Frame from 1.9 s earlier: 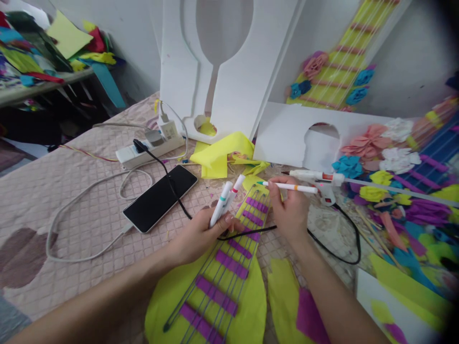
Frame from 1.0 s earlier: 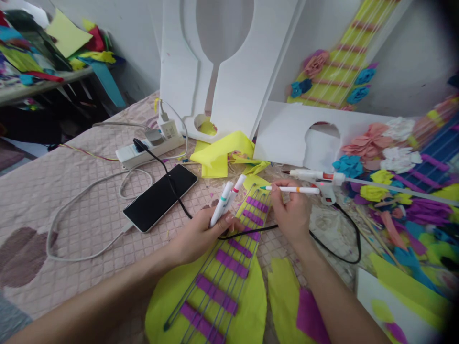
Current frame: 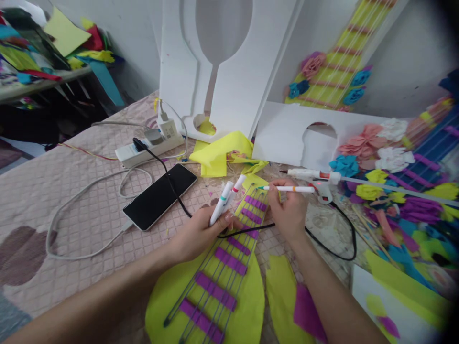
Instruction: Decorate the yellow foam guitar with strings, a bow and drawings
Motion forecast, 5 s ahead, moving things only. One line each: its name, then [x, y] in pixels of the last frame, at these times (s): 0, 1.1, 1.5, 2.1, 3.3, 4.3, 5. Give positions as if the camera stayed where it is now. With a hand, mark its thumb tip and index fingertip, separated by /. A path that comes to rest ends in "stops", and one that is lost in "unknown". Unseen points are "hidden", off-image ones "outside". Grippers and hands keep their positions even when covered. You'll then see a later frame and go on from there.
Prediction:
white marker with green tip and orange band: [287, 188] [292, 189] [296, 193] [293, 192] [306, 191] stops
right hand: [271, 187]/[270, 189] [277, 187]/[275, 189] [280, 191]/[278, 193] [278, 190]/[278, 193] [290, 189]/[287, 190] stops

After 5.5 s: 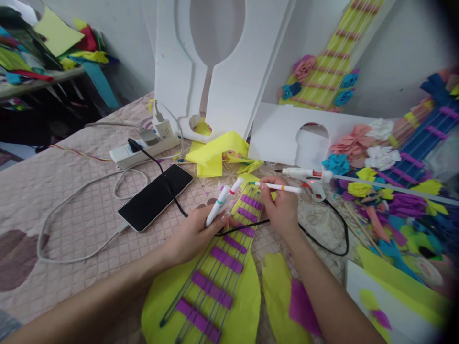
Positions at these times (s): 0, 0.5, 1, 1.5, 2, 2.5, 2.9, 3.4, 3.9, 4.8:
white marker with green tip and orange band: [278, 187] [277, 186] [300, 185] [309, 272] outside outside outside outside outside outside
bunch of white markers: [222, 202] [223, 201] [210, 184] [204, 176] [217, 186] [231, 203] [238, 207] [235, 209] [235, 209] [235, 205]
left hand: [229, 216]/[231, 230] [229, 215]/[230, 229] [220, 203]/[221, 219] [215, 195]/[213, 210] [221, 207]/[221, 215] [232, 223]/[229, 235] [236, 228]/[232, 237] [235, 228]/[231, 239] [235, 228]/[231, 239] [234, 225]/[230, 234]
right hand: [262, 185]/[260, 185] [262, 185]/[261, 185] [280, 179]/[278, 178] [285, 263]/[281, 260] [277, 335]/[272, 328] outside outside outside outside outside

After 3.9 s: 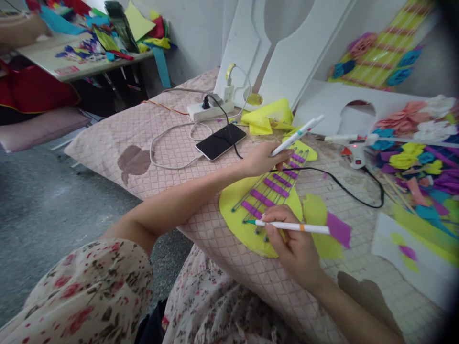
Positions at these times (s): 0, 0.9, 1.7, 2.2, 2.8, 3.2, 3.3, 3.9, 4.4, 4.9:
white marker with green tip and orange band: [288, 226] [309, 237] [319, 237] [312, 241] [312, 242] [313, 241] [311, 240] [317, 240] [364, 227] [383, 184]
left hand: [294, 151]/[286, 164] [292, 151]/[284, 162] [292, 151]/[285, 163] [293, 157]/[285, 164] [294, 157]/[286, 165] [293, 156]/[286, 164] [293, 156]/[285, 164] [292, 155]/[285, 164] [302, 157]/[291, 160] [301, 161]/[289, 162]
right hand: [269, 226]/[264, 224] [284, 233]/[282, 235] [291, 235]/[289, 237] [290, 241]/[289, 244] [288, 241]/[288, 244] [290, 241]/[289, 244] [288, 241]/[288, 244] [295, 239]/[294, 242] [338, 220]/[332, 216] [373, 177]/[356, 173]

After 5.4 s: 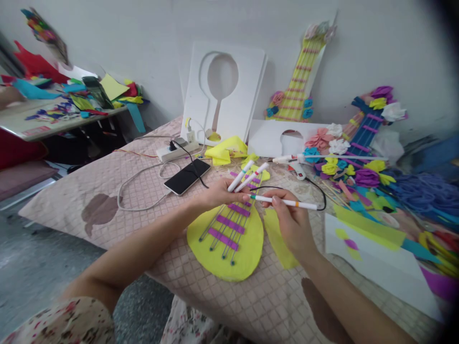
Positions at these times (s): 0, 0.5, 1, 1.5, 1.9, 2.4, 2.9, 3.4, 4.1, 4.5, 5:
white marker with green tip and orange band: [283, 202] [284, 202] [276, 202] [279, 203] [276, 195] [250, 162] [232, 161] [213, 185] [217, 186] [267, 193] [294, 203]
bunch of white markers: [246, 177] [252, 185] [258, 190] [257, 195] [254, 190] [233, 165] [220, 163] [198, 187] [202, 188] [246, 190] [265, 189]
yellow foam guitar: [229, 226] [229, 226] [229, 226] [229, 226] [229, 226] [229, 226] [229, 226] [229, 226] [241, 219] stops
purple paper scrap: [293, 237] [293, 237] [293, 237] [293, 237] [293, 237] [293, 237] [292, 229] [310, 228] [338, 227] stops
yellow paper scrap: [278, 240] [278, 240] [278, 240] [278, 240] [278, 240] [278, 240] [278, 240] [305, 222] [301, 215] stops
left hand: [252, 200]/[248, 199] [256, 205]/[249, 207] [262, 207]/[255, 219] [261, 214]/[255, 220] [259, 208]/[247, 214] [237, 179]/[235, 186] [226, 177]/[222, 185] [204, 201]/[202, 206] [212, 203]/[211, 208] [254, 209]/[250, 217] [277, 204]/[276, 215]
right hand: [274, 198]/[266, 197] [275, 200]/[267, 203] [275, 197]/[268, 205] [272, 200]/[265, 207] [270, 202]/[264, 202] [293, 218]/[288, 216] [285, 233]/[289, 230] [299, 220]/[299, 208] [279, 266]/[269, 253] [286, 227]/[279, 215] [298, 199]/[290, 202]

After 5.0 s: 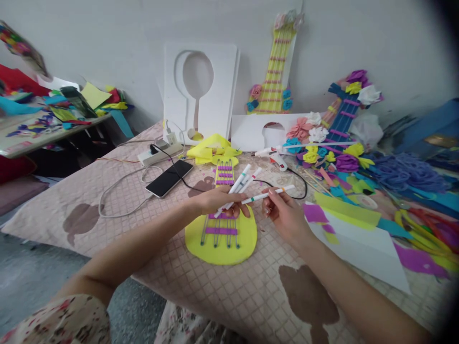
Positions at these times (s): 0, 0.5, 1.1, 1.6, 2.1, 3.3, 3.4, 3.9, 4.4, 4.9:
white marker with green tip and orange band: [268, 195] [270, 197] [293, 197] [278, 225] [279, 229] [277, 230] [277, 230] [275, 233] stops
bunch of white markers: [240, 183] [244, 189] [230, 174] [220, 164] [234, 175] [238, 185] [238, 185] [239, 186] stops
left hand: [250, 197]/[251, 209] [249, 209]/[241, 213] [235, 189]/[225, 206] [223, 177]/[222, 190] [232, 189]/[234, 195] [235, 196]/[237, 201] stops
right hand: [270, 191]/[265, 194] [263, 194]/[259, 197] [283, 195]/[281, 196] [265, 225]/[261, 222] [266, 231]/[261, 227] stops

